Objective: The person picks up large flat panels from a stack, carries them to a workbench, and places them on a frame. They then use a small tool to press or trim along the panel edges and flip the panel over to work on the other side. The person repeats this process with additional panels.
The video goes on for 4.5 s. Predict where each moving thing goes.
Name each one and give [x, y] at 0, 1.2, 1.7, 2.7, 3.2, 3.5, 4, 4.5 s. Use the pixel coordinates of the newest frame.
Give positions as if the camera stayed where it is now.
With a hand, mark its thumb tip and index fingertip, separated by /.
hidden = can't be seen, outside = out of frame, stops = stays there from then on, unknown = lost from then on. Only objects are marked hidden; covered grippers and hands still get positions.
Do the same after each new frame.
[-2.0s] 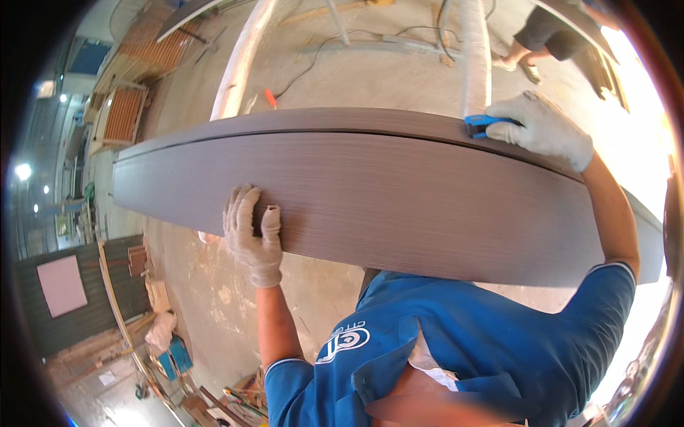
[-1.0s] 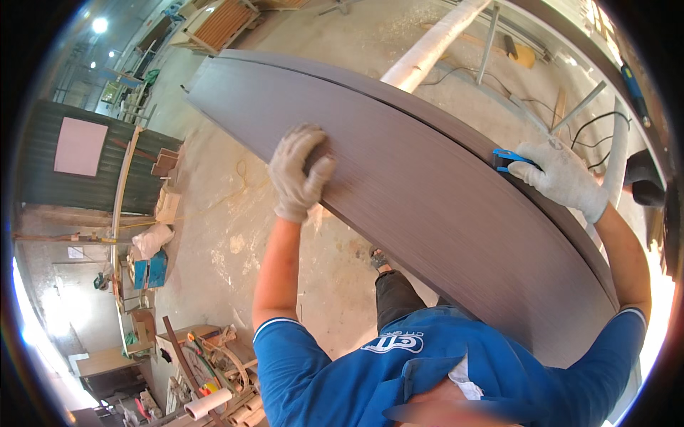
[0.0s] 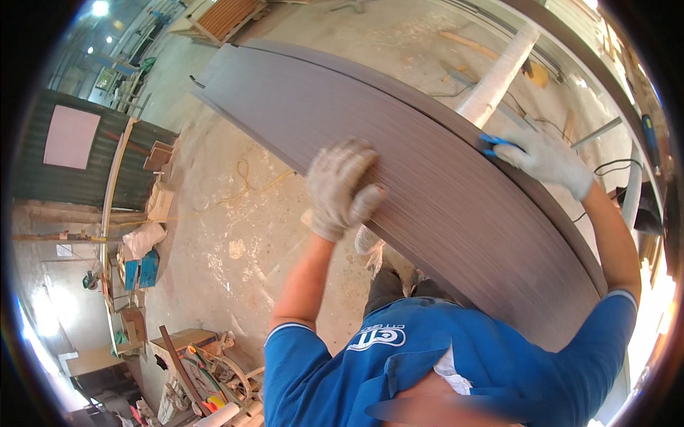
long grey wood-grain panel with pale underside: [481, 224] [538, 262] stops
blue utility knife: [497, 145] [344, 56] [256, 40] [539, 168] [467, 377] [435, 353] [420, 366] [428, 366]
left hand: [383, 184]/[368, 153] [277, 115]/[271, 97] [283, 120]/[277, 101] [316, 119]/[307, 88] [507, 315]/[536, 282] [507, 326]/[539, 294] [506, 323]/[537, 303] [470, 364]/[490, 355]
right hand: [497, 147]/[502, 145] [338, 55]/[355, 59] [255, 40]/[274, 39] [534, 175]/[546, 166] [457, 381]/[461, 371] [431, 360]/[436, 350] [419, 372]/[421, 365] [431, 355]/[425, 351]

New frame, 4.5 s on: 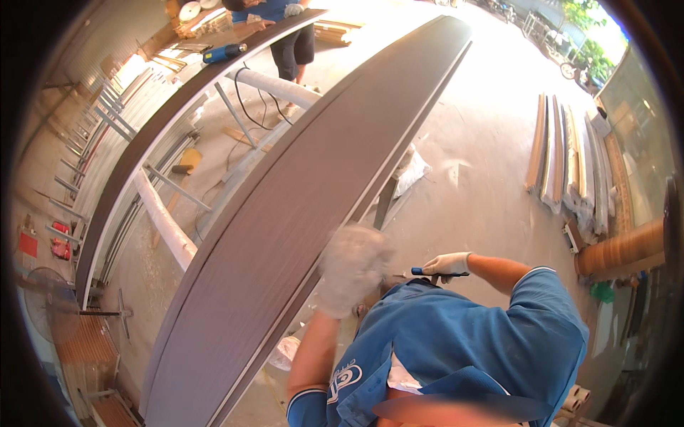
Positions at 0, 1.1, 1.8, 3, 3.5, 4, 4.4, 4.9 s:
long grey wood-grain panel with pale underside: [305, 192] [305, 192] [355, 185] [358, 200] [323, 238] [278, 271] [278, 285] [319, 237]
left hand: [389, 255]/[380, 234] [396, 309]/[391, 302] [260, 224]/[238, 219] [259, 212]/[236, 213] [257, 209]/[240, 192] [295, 246]/[273, 239] [309, 281]/[273, 283] [309, 302]/[257, 308]
right hand: [422, 274]/[422, 279] [428, 289]/[430, 282] [373, 68]/[375, 69] [369, 75]/[372, 74] [300, 148]/[299, 146] [249, 202]/[250, 201] [214, 263]/[216, 257] [244, 222]/[247, 214]

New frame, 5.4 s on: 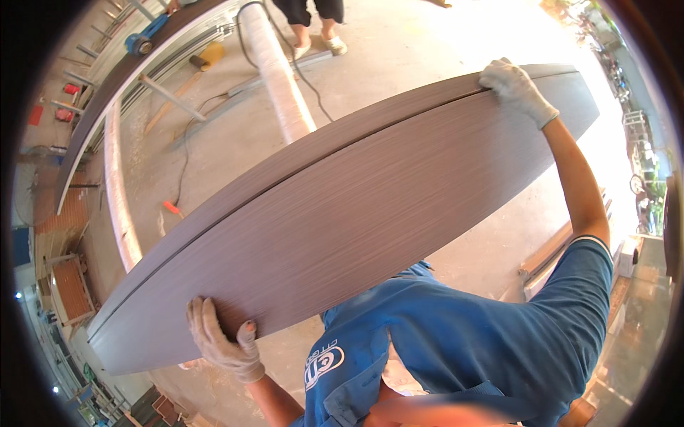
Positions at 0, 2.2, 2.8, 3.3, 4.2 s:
long grey wood-grain panel with pale underside: [321, 219] [445, 155] [467, 152] [446, 167] [367, 207]
left hand: [248, 324]/[205, 304] [434, 259]/[375, 239] [476, 213]/[423, 200] [485, 212]/[433, 195] [442, 228]/[381, 220]
right hand: [476, 80]/[480, 83] [535, 66]/[536, 69] [520, 71]/[518, 73] [481, 82]/[475, 81] [468, 82]/[463, 80]

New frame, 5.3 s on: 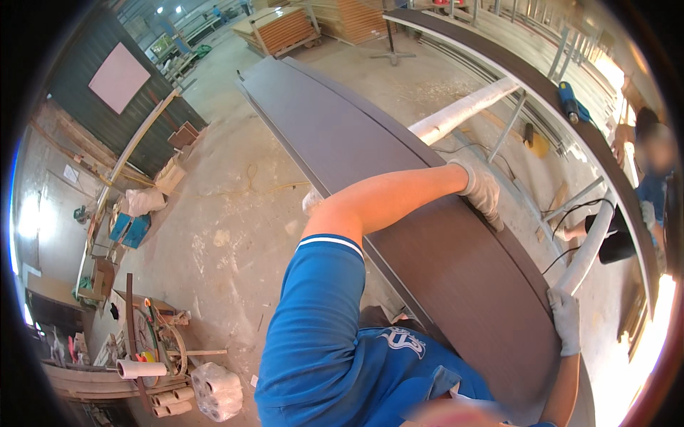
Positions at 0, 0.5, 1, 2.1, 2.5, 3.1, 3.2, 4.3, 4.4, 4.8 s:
long grey wood-grain panel with pale underside: [454, 251] [453, 250] [436, 277] [466, 190] [434, 215] [460, 216] [461, 211] [508, 255] [508, 260] [475, 233]
left hand: [498, 231]/[482, 214] [480, 213]/[472, 194] [405, 229]/[418, 177] [369, 125]/[375, 83] [316, 187]/[322, 161] [337, 195]/[358, 165] [341, 197]/[361, 164] [447, 144]/[440, 137] [448, 145]/[441, 138] [446, 154]/[439, 149]
right hand: [551, 291]/[552, 295] [560, 315]/[573, 319] [553, 388]/[581, 386] [527, 258]/[578, 267] [443, 347]/[457, 345] [427, 316]/[442, 314] [449, 333]/[468, 328] [524, 402]/[523, 423] [523, 403]/[525, 424] [517, 404]/[528, 410]

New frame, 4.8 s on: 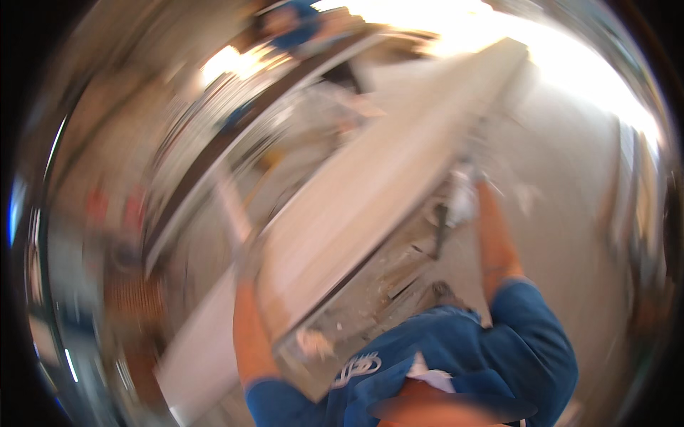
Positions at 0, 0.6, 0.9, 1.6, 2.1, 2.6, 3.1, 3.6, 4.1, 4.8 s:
long grey wood-grain panel with pale underside: [342, 213] [336, 186] [343, 176] [352, 177] [355, 216] [351, 172] [375, 143] stops
left hand: [267, 230]/[264, 237] [285, 204]/[280, 207] [286, 199]/[280, 201] [288, 194]/[282, 199] [268, 220]/[262, 222] [291, 192]/[281, 198] [409, 85]/[396, 89] [508, 53]/[504, 49] [514, 54]/[511, 58] [551, 86]/[547, 89]
right hand: [472, 135]/[477, 122] [473, 114]/[478, 109] [472, 115]/[477, 109] [474, 104]/[473, 98] [470, 120]/[473, 113] [454, 134]/[457, 128] [536, 198]/[532, 198] [574, 195]/[571, 199] [576, 180]/[574, 186] [618, 196]/[615, 201]

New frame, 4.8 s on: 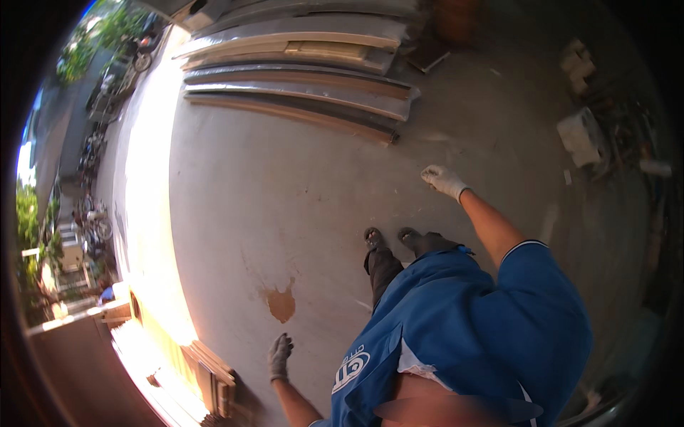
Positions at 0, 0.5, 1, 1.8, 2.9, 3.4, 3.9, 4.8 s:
short roll of clear stretch film: hidden hidden hidden hidden hidden [615, 61] [541, 35] [451, 20]
left hand: [285, 338]/[287, 334] [314, 227]/[315, 232] [413, 131]/[411, 138] [482, 35]/[479, 40] [586, 93]/[578, 92] [617, 73]/[613, 71] [541, 29]/[528, 23] [425, 47]/[423, 58]
right hand: [424, 177]/[426, 178] [486, 255]/[486, 257] [551, 184]/[549, 187] [618, 173]/[617, 181] unknown

